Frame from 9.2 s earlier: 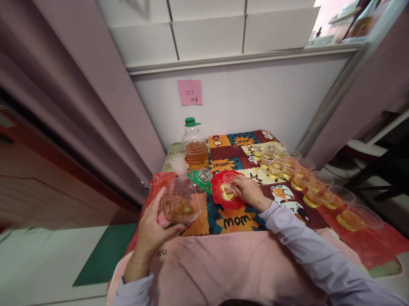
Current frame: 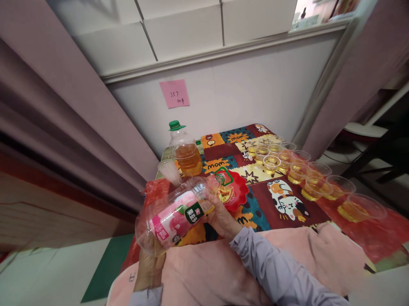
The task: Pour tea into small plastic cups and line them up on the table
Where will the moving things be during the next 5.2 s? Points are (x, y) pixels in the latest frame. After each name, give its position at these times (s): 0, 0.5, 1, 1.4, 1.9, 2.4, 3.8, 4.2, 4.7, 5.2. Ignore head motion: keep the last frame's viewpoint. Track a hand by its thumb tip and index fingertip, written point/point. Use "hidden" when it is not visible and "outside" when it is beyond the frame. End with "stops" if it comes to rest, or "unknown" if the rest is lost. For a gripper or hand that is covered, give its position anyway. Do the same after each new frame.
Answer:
small clear plastic cup: (225, 188) (225, 188) (225, 188) (225, 188) (223, 186) (222, 185) (281, 176) stops
right hand: (207, 193)/(198, 191) (206, 196)/(200, 190) (189, 221)/(200, 188) (179, 246)/(184, 197) (222, 186)/(226, 169) (220, 186)/(221, 173) (276, 176)/(278, 161) (275, 173)/(279, 162) (211, 186)/(207, 183) (189, 186)/(188, 186)

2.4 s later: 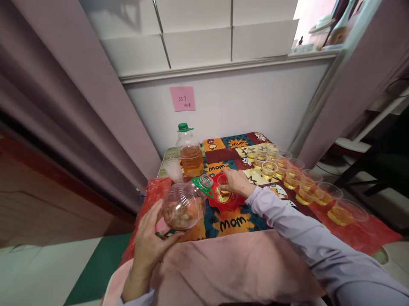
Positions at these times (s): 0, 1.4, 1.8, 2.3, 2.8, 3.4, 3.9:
small clear plastic cup: (224, 185) (278, 181) stops
small clear plastic cup: (189, 180) (189, 180) (189, 180) (189, 180) (187, 183) (224, 185) (223, 184)
left hand: (182, 229)/(163, 203) (180, 227)/(161, 202) (179, 229)/(160, 203) (185, 237)/(164, 205) (185, 240)/(162, 206) (177, 232)/(157, 204) (178, 228)/(157, 203)
right hand: (221, 187)/(222, 174) (274, 181)/(275, 167) (272, 178)/(276, 167) (213, 186)/(210, 183) (192, 185)/(190, 185) (228, 187)/(229, 189) (226, 187)/(224, 182)

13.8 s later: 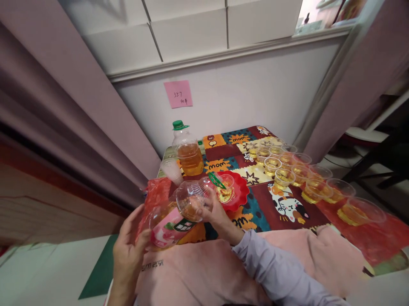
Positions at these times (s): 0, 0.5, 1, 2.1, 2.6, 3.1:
clear tea bottle with pink label: (181, 214) (185, 205) (184, 205) (176, 206) stops
small clear plastic cup: (225, 187) (225, 187) (224, 187) (281, 194) (298, 199) (297, 195)
left hand: (153, 223)/(145, 207) (185, 221)/(168, 190) (184, 221)/(167, 191) (178, 218)/(159, 191) stops
right hand: (195, 211)/(202, 187) (200, 217)/(200, 189) (224, 188)/(226, 174) (274, 191)/(280, 169) (292, 197)/(297, 178) (291, 192)/(296, 177)

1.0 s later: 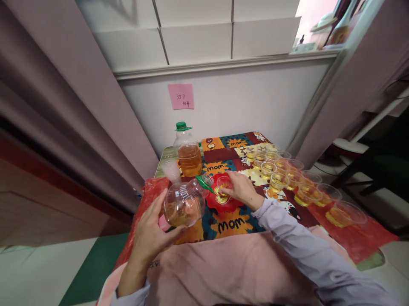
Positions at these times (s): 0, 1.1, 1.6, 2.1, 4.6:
clear tea bottle with pink label: (183, 204) (176, 206) (175, 204) (177, 205) (171, 216)
small clear plastic cup: (223, 188) (277, 195) (292, 200) (290, 197) (277, 197)
left hand: (184, 220)/(167, 190) (177, 218)/(160, 190) (174, 216)/(158, 190) (174, 217)/(159, 190) (174, 241)/(147, 203)
right hand: (222, 189)/(225, 176) (270, 193)/(276, 172) (286, 199)/(291, 181) (285, 195)/(289, 181) (188, 183)/(191, 175)

